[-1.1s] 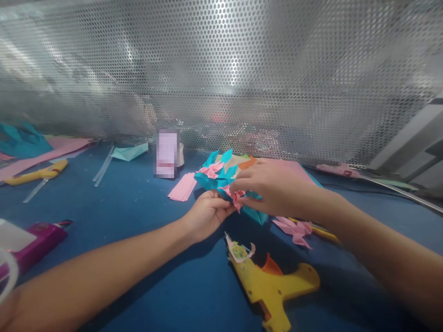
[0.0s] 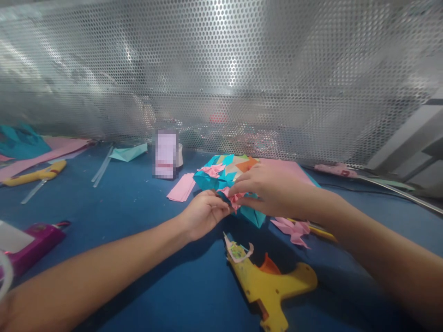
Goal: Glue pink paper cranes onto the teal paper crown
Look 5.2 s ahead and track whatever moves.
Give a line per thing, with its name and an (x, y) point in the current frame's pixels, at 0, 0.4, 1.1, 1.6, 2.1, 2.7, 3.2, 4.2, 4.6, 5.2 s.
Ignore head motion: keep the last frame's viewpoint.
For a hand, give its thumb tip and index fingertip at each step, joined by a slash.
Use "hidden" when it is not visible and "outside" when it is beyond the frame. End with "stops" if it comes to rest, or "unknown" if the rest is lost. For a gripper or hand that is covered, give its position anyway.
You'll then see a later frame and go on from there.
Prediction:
teal paper crown: (228, 184) (230, 186) (230, 183) (230, 182) (232, 182) (232, 182) (228, 179) (236, 179) (230, 177) (227, 180)
pink paper crane: (235, 199) (237, 203) (235, 200) (234, 200) (234, 200) (235, 196) (234, 197) (216, 182) (212, 182) (211, 186)
pink paper crane: hidden hidden hidden hidden hidden hidden hidden (275, 194) (274, 189) (270, 168)
left hand: (231, 207)/(228, 204) (234, 208)/(232, 205) (235, 202)/(232, 200) (235, 203)/(222, 200) (235, 204)/(220, 201) (234, 202)/(219, 202) (234, 202)/(223, 200) (214, 186)/(216, 179) (209, 186)/(206, 177) (203, 183)/(197, 168)
right hand: (239, 197)/(234, 201) (240, 194)/(237, 203) (240, 190)/(240, 200) (240, 192)/(239, 195) (241, 191)/(238, 197) (242, 183)/(242, 193) (237, 193)/(235, 196) (279, 147)/(274, 154) (281, 194)/(271, 187) (274, 175)/(268, 169)

